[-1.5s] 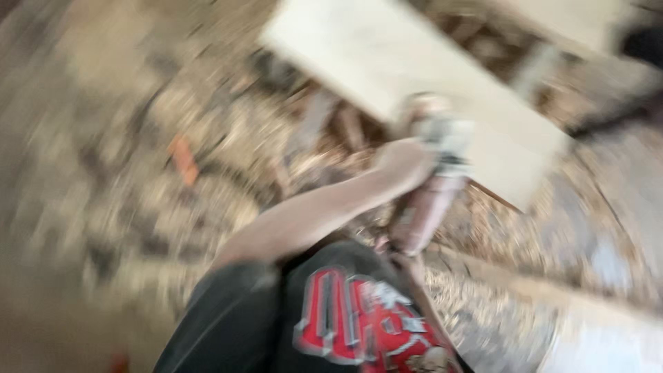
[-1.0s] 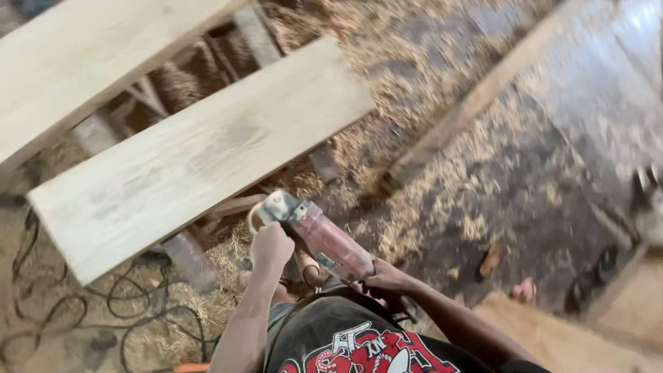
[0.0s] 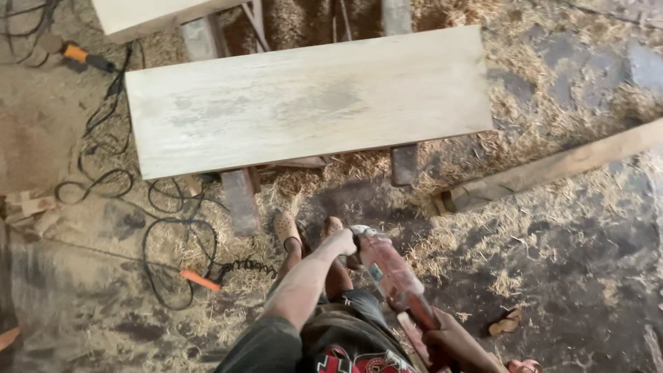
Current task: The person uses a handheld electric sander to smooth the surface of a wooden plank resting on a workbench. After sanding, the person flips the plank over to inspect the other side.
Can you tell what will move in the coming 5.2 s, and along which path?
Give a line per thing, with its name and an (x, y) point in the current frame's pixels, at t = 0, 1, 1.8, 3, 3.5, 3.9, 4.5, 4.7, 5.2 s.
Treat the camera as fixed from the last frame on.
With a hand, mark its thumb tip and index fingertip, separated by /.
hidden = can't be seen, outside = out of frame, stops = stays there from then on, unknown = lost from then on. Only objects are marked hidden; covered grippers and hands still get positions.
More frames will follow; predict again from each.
red handheld electric sander: (388, 271) (413, 264) (389, 301) (402, 283) (403, 259) (427, 267) (427, 267) (427, 267) hidden
left hand: (350, 246)/(348, 242) (302, 258)/(301, 247) (345, 284)/(346, 275) (350, 278)/(348, 270) (357, 273)/(353, 265) (372, 277)/(368, 270) (385, 236)/(378, 239) (384, 220)/(386, 232) (386, 221)/(384, 220)
right hand: (425, 338)/(418, 315) (391, 273)/(397, 278) (368, 299)/(368, 307) (405, 259)/(404, 262) (409, 245)/(410, 245) (428, 250)/(429, 249) (435, 258)/(439, 265) (448, 246)/(452, 248) (437, 224)/(447, 216)

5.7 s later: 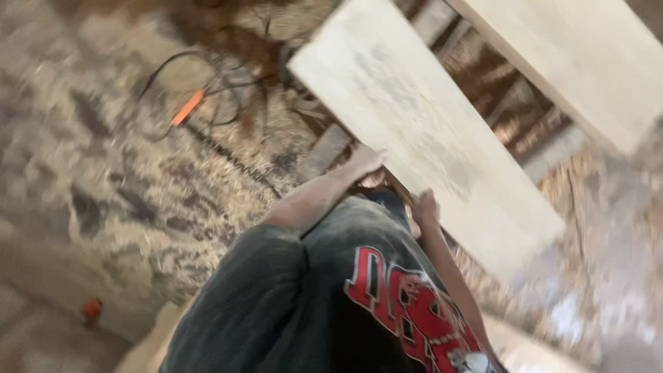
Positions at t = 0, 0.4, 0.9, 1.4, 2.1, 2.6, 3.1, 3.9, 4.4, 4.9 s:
pale wooden plank with grey patches: (427, 140) (427, 140) (427, 140) (441, 137) (444, 147) (442, 134) (503, 90) (611, 20) stops
left hand: (391, 144)/(378, 146) (384, 148)/(379, 151) (367, 138)/(366, 153) (377, 123)/(382, 142) (381, 124)/(388, 133) (379, 116)/(389, 118) (419, 52)/(432, 64) (500, 103)/(486, 90) (430, 123)/(415, 107) (394, 127)/(387, 90)
right hand: (411, 192)/(421, 197) (408, 189)/(418, 192) (429, 205)/(422, 213) (443, 202)/(439, 210) (503, 129)/(517, 133) (506, 128)/(507, 140) (571, 47)/(577, 81) outside (474, 98)/(475, 97) (519, 125)/(525, 121)

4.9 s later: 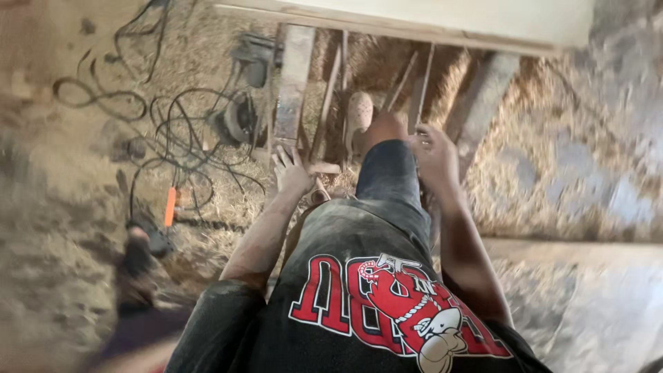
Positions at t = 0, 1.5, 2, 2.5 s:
left hand: (316, 177)/(291, 147) (320, 175)/(332, 148) (312, 175)/(328, 156) (320, 171)/(332, 151)
right hand: (410, 140)/(418, 129) (348, 225)/(351, 224) (318, 260)/(322, 262) (316, 258)/(317, 261)

